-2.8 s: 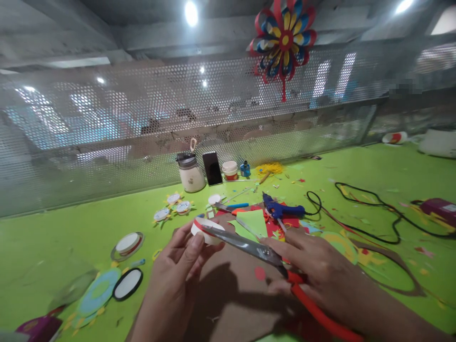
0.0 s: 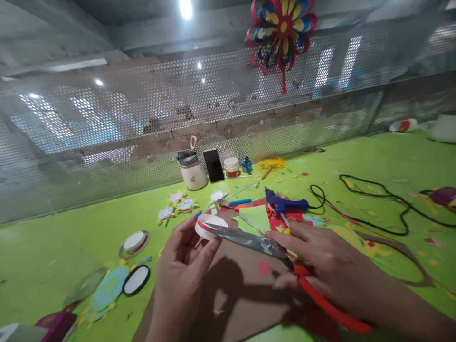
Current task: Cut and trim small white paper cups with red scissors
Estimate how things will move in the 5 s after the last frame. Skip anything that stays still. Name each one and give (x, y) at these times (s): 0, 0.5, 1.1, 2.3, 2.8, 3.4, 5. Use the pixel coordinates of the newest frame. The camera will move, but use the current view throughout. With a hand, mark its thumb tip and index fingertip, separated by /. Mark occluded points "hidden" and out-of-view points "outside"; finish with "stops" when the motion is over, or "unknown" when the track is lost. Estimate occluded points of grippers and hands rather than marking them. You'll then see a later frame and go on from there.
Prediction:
small white paper cup with red rim: (211, 227) (211, 229) (212, 227) (201, 231) (197, 230) (191, 226) (212, 228)
large scissors with red and yellow handles: (286, 256) (287, 256) (293, 226) (271, 253) (250, 280) (248, 289) (247, 286)
left hand: (220, 234)/(204, 218) (216, 234)/(204, 217) (221, 237)/(202, 212) (209, 247)/(199, 212) (188, 228)/(203, 223) (180, 226)/(199, 209) (201, 227)/(215, 224)
right hand: (279, 281)/(270, 241) (279, 269)/(269, 238) (285, 229)/(277, 223) (260, 261)/(257, 246) (257, 289)/(247, 277) (250, 310)/(253, 290) (239, 232)/(231, 223)

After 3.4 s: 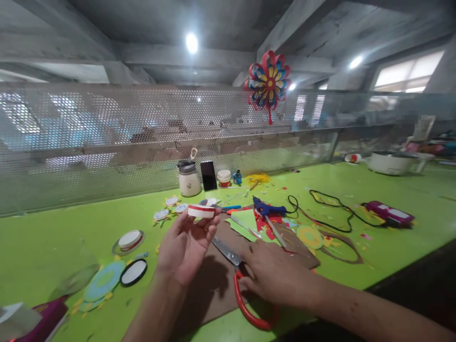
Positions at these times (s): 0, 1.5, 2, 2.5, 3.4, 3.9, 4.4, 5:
small white paper cup with red rim: (201, 212) (217, 215) (208, 213) (188, 209) (187, 206) (211, 213) stops
large scissors with red and yellow handles: (241, 266) (244, 251) (244, 251) (235, 267) (249, 239) (254, 231) (256, 230) (258, 232)
left hand: (194, 211)/(207, 200) (208, 215)/(220, 211) (200, 213)/(208, 209) (181, 209)/(188, 197) (183, 207)/(187, 201) (210, 210)/(212, 209) (214, 211)/(218, 209) (213, 212)/(213, 206)
right hand: (242, 280)/(244, 269) (239, 215)/(232, 210) (242, 227)/(239, 233) (255, 285)/(236, 268) (259, 258)/(244, 243) (254, 247)/(247, 227) (253, 253)/(247, 227) (258, 251)/(250, 227)

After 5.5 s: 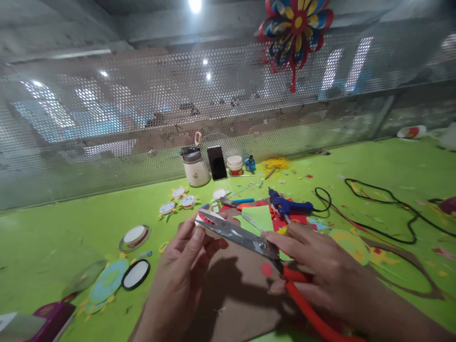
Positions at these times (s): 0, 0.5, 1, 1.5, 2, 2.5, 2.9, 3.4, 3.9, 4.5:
small white paper cup with red rim: (211, 224) (209, 224) (210, 223) (211, 223) (211, 223) (210, 223) (213, 224) (213, 224) (213, 223) (202, 221)
large scissors with red and yellow handles: (278, 257) (279, 259) (280, 260) (281, 259) (281, 261) (280, 258) (282, 258) (284, 259) (284, 257) (290, 224)
left hand: (207, 225)/(211, 210) (206, 224)/(207, 208) (204, 225)/(202, 206) (206, 227)/(199, 202) (207, 226)/(200, 202) (209, 226)/(202, 207) (216, 228)/(206, 206) (217, 230)/(210, 208) (216, 230)/(207, 208) (193, 223)/(198, 209)
right hand: (286, 282)/(268, 242) (282, 287)/(267, 241) (286, 290)/(269, 245) (280, 287)/(268, 243) (285, 289)/(268, 244) (284, 286)/(267, 244) (283, 285)/(270, 244) (287, 286)/(269, 243) (281, 268)/(270, 241) (288, 244)/(274, 224)

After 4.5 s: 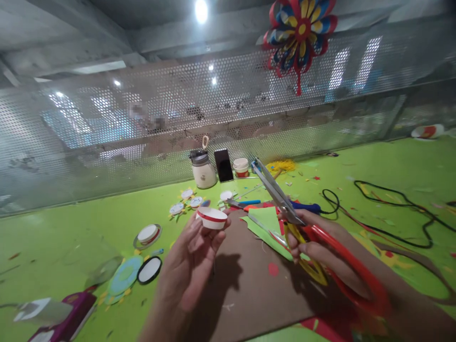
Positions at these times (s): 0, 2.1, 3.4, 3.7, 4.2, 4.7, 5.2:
small white paper cup with red rim: (212, 219) (194, 216) (198, 215) (201, 214) (201, 216) (227, 227) (259, 241)
large scissors with red and yellow handles: (296, 222) hidden (281, 263) (282, 260) (283, 260) (285, 254) (288, 246)
left hand: (204, 221)/(208, 208) (185, 217)/(194, 201) (200, 222)/(193, 199) (206, 223)/(193, 200) (213, 228)/(196, 200) (234, 238)/(225, 210) (267, 258)/(252, 218)

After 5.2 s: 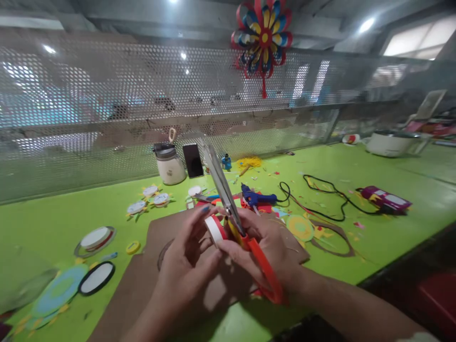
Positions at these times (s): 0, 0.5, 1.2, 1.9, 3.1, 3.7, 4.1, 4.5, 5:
small white paper cup with red rim: (217, 231) (203, 225) (169, 215) (174, 215) (167, 213) (178, 218) (181, 217) stops
large scissors with red and yellow handles: (240, 231) (249, 225) (235, 251) (237, 248) (242, 243) stops
left hand: (223, 245)/(212, 210) (211, 238)/(202, 208) (164, 219)/(161, 198) (168, 220)/(167, 200) (172, 217)/(157, 203) (176, 220)/(178, 203) (179, 217)/(183, 205) (181, 218)/(185, 205) (182, 218)/(187, 206)
right hand: (220, 245)/(216, 214) (229, 239)/(224, 216) (227, 267)/(221, 243) (228, 261)/(226, 233) (229, 254)/(227, 235) (235, 254)/(225, 228) (234, 255)/(227, 227) stops

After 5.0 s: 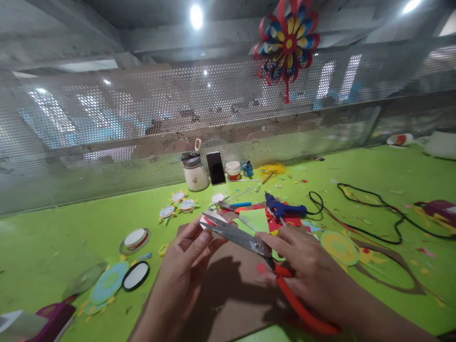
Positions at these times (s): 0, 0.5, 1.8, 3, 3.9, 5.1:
left hand: (214, 227)/(217, 214) (213, 228)/(216, 215) (215, 227)/(210, 212) (210, 225)/(205, 214) (209, 226)/(200, 213) (213, 229)/(204, 212)
right hand: (264, 272)/(256, 239) (265, 270)/(257, 239) (265, 273)/(260, 241) (272, 269)/(261, 242) (272, 266)/(261, 239) (272, 269)/(263, 246)

